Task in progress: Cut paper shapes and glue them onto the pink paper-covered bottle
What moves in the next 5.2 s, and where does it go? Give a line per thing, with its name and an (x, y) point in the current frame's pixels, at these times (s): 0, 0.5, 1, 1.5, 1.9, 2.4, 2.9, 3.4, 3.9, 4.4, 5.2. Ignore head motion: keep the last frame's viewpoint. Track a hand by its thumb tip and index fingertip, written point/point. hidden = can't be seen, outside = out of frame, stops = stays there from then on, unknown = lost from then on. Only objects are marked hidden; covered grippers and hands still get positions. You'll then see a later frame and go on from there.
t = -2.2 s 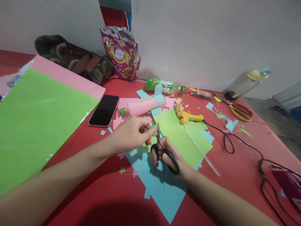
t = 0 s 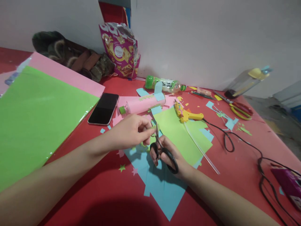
black-handled scissors: (160, 144) (160, 144) (161, 144) (160, 143) (170, 134) (172, 133) (170, 133) (163, 136) (158, 140) stops
small green paper piece: (156, 130) (155, 130) (157, 130) (157, 130) (158, 131) (160, 140) (159, 140) (152, 120) (152, 120) (152, 124) (152, 125)
left hand: (156, 132)/(147, 142) (158, 131)/(148, 142) (159, 133)/(152, 141) (159, 130)/(152, 139) (159, 132)/(152, 140) (158, 141)/(152, 149) (155, 143)/(150, 149) (152, 122)/(145, 131) (152, 122)/(143, 129) (152, 126)/(143, 134) (153, 128)/(144, 136)
right hand: (162, 154)/(162, 148) (163, 154)/(161, 148) (164, 155)/(162, 148) (163, 153)/(161, 148) (163, 140)/(171, 138) (160, 142)/(172, 138) (157, 145)/(171, 139) (162, 142)/(165, 139) (166, 153)/(159, 145) (165, 156)/(159, 146) (165, 153)/(161, 147)

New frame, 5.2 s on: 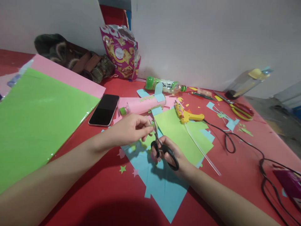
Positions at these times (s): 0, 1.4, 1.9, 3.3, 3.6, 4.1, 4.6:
black-handled scissors: (159, 143) (162, 143) (161, 144) (174, 134) stops
small green paper piece: (153, 126) (158, 132) (157, 133) (161, 140) stops
left hand: (154, 130)/(145, 138) (159, 130)/(154, 144) (157, 133)/(155, 145) (160, 143)/(157, 154) (158, 142)/(158, 144) (159, 142)/(154, 147) (158, 140)/(155, 145)
right hand: (166, 155)/(161, 148) (167, 156)/(163, 149) (168, 157)/(162, 151) (161, 143)/(174, 138) (159, 144)/(173, 138) (160, 142)/(173, 138) (162, 141)/(174, 137)

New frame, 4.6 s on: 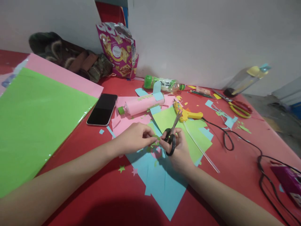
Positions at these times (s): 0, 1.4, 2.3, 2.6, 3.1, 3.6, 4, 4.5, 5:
black-handled scissors: (172, 131) (175, 131) (175, 131) (174, 132) (174, 131) (175, 130) (175, 130) (165, 133) (157, 137)
small green paper piece: (158, 139) (160, 138) (160, 138) (160, 137) (160, 138) (159, 138) (160, 138) (153, 125) (147, 118)
left hand: (157, 139)/(153, 144) (161, 135)/(157, 141) (161, 135)/(157, 140) (161, 135)/(158, 141) (160, 137)/(158, 143) (153, 136)/(157, 142) (162, 139)/(158, 148) (155, 126)/(150, 135) (148, 120)/(143, 130)
right hand: (160, 140)/(173, 136) (161, 138)/(175, 136) (161, 138)/(175, 136) (161, 139)/(175, 136) (161, 140)/(174, 135) (163, 139)/(175, 135) (163, 139)/(175, 134) (163, 141)/(168, 133) (162, 150)/(157, 138)

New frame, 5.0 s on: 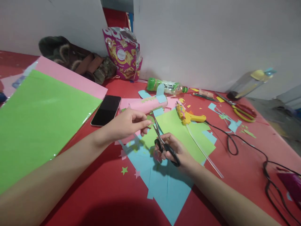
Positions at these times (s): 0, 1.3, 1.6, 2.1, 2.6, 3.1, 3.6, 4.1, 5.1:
black-handled scissors: (161, 139) (161, 141) (162, 141) (162, 142) (163, 142) (163, 141) (164, 143) (163, 143) (169, 137)
small green paper piece: (150, 121) (155, 128) (156, 128) (158, 131) (158, 131) (159, 131) (160, 133) (159, 133) (160, 141)
left hand: (152, 123)/(147, 132) (158, 130)/(151, 141) (159, 130)/(154, 142) (161, 131)/(156, 142) (162, 130)/(157, 141) (162, 130)/(158, 140) (162, 132)/(158, 143) (162, 132)/(157, 144) (162, 141)/(157, 150)
right hand: (165, 153)/(160, 140) (167, 153)/(160, 141) (167, 152)/(161, 141) (167, 152)/(161, 141) (167, 153)/(161, 141) (165, 153)/(161, 141) (168, 153)/(161, 142) (167, 153)/(160, 142) (171, 143)/(169, 133)

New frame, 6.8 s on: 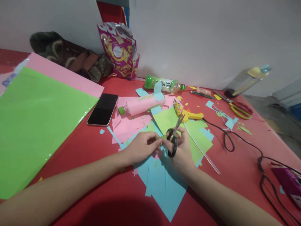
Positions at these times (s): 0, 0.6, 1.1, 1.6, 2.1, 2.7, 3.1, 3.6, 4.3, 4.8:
black-handled scissors: (174, 134) (172, 134) (167, 137) (159, 146) stops
small green paper piece: (163, 138) (161, 138) (153, 126) (151, 124) (154, 128) stops
left hand: (163, 139)/(160, 148) (161, 138)/(158, 144) (155, 126)/(152, 132) (150, 123)/(146, 130) (152, 128)/(149, 134) (152, 128)/(150, 135) (152, 128)/(150, 134) (153, 127)/(149, 135) (153, 127)/(146, 135) (154, 129)/(146, 136)
right hand: (164, 139)/(174, 133) (161, 139)/(173, 132) (158, 142)/(166, 133) (156, 152)/(157, 142) (156, 153)/(157, 143) (156, 153)/(158, 144) (156, 153)/(158, 144) (156, 152)/(158, 144) (155, 153)/(158, 143) (156, 155)/(157, 145)

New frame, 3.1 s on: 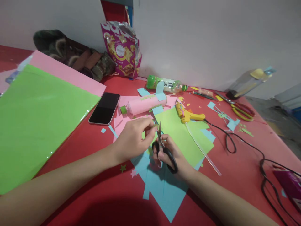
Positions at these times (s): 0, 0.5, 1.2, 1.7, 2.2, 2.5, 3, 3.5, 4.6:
black-handled scissors: (161, 145) (161, 144) (161, 145) (160, 145) (160, 145) (159, 145) (160, 146) (159, 147) (172, 138)
small green paper piece: (157, 128) (157, 127) (155, 127) (155, 129) (155, 128) (154, 128) (155, 129) (154, 129) (160, 139)
left hand: (154, 128)/(152, 133) (155, 127)/(151, 134) (155, 127)/(148, 135) (156, 129)/(147, 136) (155, 129)/(146, 135) (154, 129)/(145, 136) (155, 131)/(146, 137) (155, 131)/(146, 138) (158, 136)/(151, 142)
right hand: (158, 153)/(160, 144) (158, 152)/(160, 144) (157, 153)/(160, 143) (158, 155)/(158, 145) (159, 154)/(160, 145) (158, 156)/(159, 145) (161, 158)/(159, 146) (158, 158)/(158, 147) (162, 142)/(169, 133)

